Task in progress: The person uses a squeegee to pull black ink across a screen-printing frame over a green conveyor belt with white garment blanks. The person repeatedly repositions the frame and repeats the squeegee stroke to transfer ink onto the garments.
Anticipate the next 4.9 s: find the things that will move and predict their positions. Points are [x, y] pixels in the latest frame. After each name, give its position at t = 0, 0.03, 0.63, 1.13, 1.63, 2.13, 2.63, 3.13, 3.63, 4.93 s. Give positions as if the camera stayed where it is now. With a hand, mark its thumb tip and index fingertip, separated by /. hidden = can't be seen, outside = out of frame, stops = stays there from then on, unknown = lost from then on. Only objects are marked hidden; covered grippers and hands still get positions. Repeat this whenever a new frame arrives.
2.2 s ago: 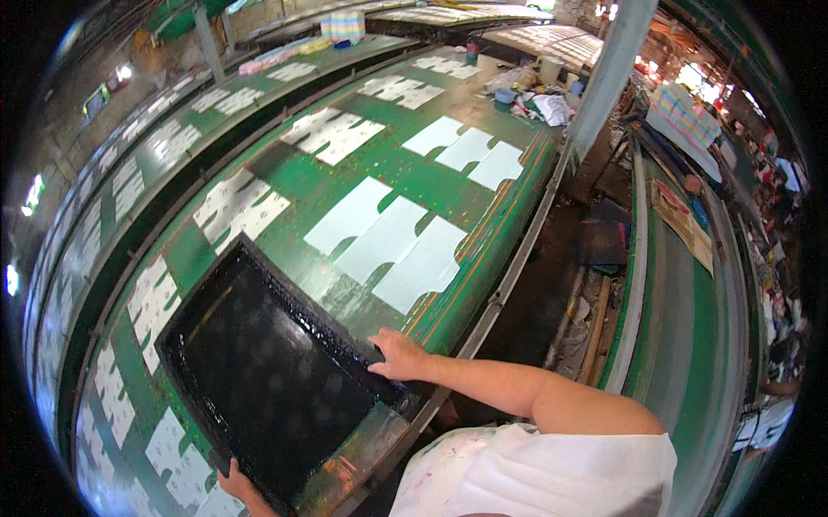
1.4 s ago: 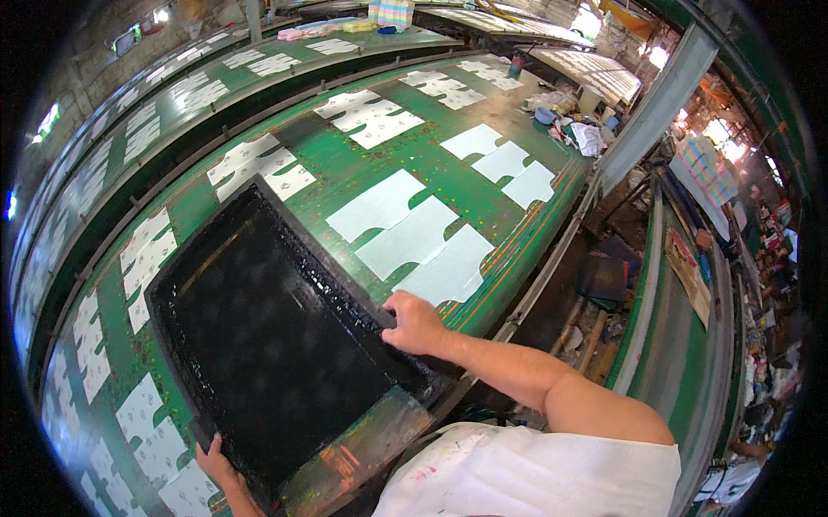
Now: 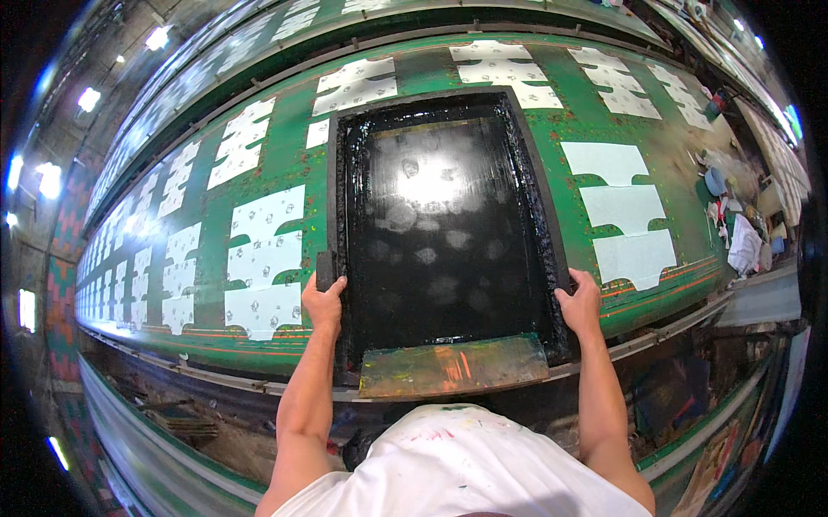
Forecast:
paint-stained wooden squeegee: [453, 366] [453, 366] [455, 359] [462, 366] [453, 306] [439, 153] [435, 149] [419, 116] [417, 143] [457, 347]
left hand: [342, 280]/[332, 270] [343, 280]/[333, 271] [342, 242]/[328, 234] [341, 228]/[338, 223] [338, 237]/[328, 226] [333, 247]/[321, 234] [332, 251]/[320, 236] [331, 252]/[320, 237] [332, 248]/[323, 233] [341, 233]/[333, 222]
right hand: [557, 290]/[568, 268] [557, 292]/[567, 268] [464, 373]/[455, 357] [468, 369]/[456, 359] [452, 307]/[442, 293] [437, 157]/[432, 155] [438, 149]/[428, 145] [419, 121]/[411, 118] [423, 145]/[411, 143] [456, 353]/[446, 345]

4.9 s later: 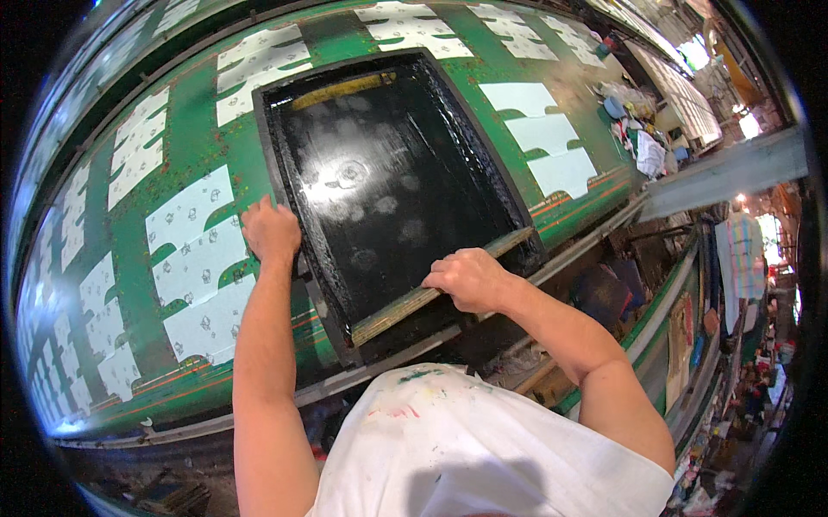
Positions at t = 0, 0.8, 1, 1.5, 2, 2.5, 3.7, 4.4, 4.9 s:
black screen-printing frame: [388, 194] [388, 194] [388, 194] [388, 194] [388, 194] [388, 194] [389, 183] [494, 144] [517, 142]
paint-stained wooden squeegee: [446, 283] [367, 75] [363, 69] [384, 115] [443, 246] [453, 298] [449, 308] [558, 236] [578, 226]
left hand: [280, 207]/[266, 199] [276, 228]/[259, 215] [275, 231]/[258, 217] [273, 221]/[258, 208] [271, 204]/[254, 194] [261, 221]/[255, 236] [278, 262]/[265, 257] [442, 186]/[426, 179] [489, 178]/[475, 170]
right hand: [447, 289]/[435, 285] [371, 76]/[355, 71] [374, 72]/[365, 68] [398, 118]/[392, 115] [457, 245]/[443, 238] [468, 311]/[453, 292] [512, 214]/[516, 200] [582, 179]/[583, 168] [596, 178]/[597, 168]

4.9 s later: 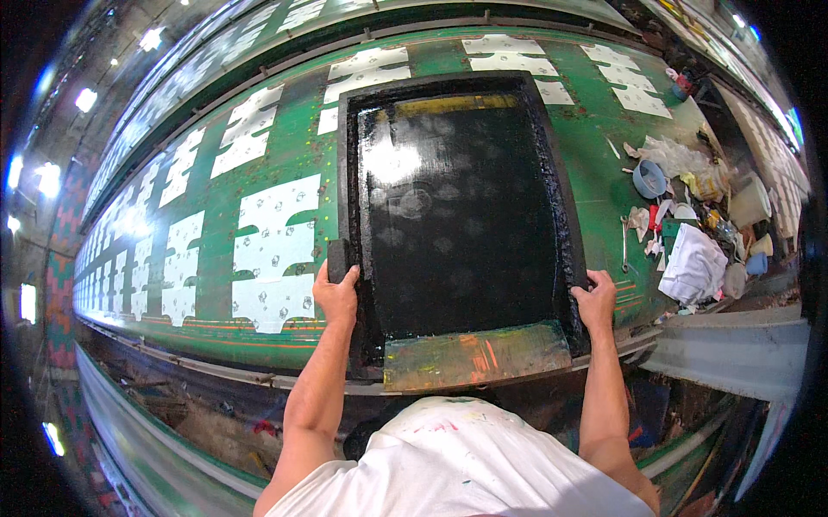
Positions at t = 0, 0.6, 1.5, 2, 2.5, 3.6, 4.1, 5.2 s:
black screen-printing frame: [459, 222] [464, 230] [461, 230] [456, 237] [460, 235] [459, 241] [469, 232] [472, 238]
paint-stained wooden squeegee: [477, 355] [478, 354] [472, 334] [464, 189] [457, 160] [469, 207] [482, 339] [475, 357]
right hand: [574, 290]/[585, 275] [499, 375]/[487, 354] [478, 336]/[466, 322] [463, 190]/[458, 188] [455, 158]/[449, 155] [473, 209]/[465, 204] [480, 339]/[479, 335] [603, 298]/[596, 280]

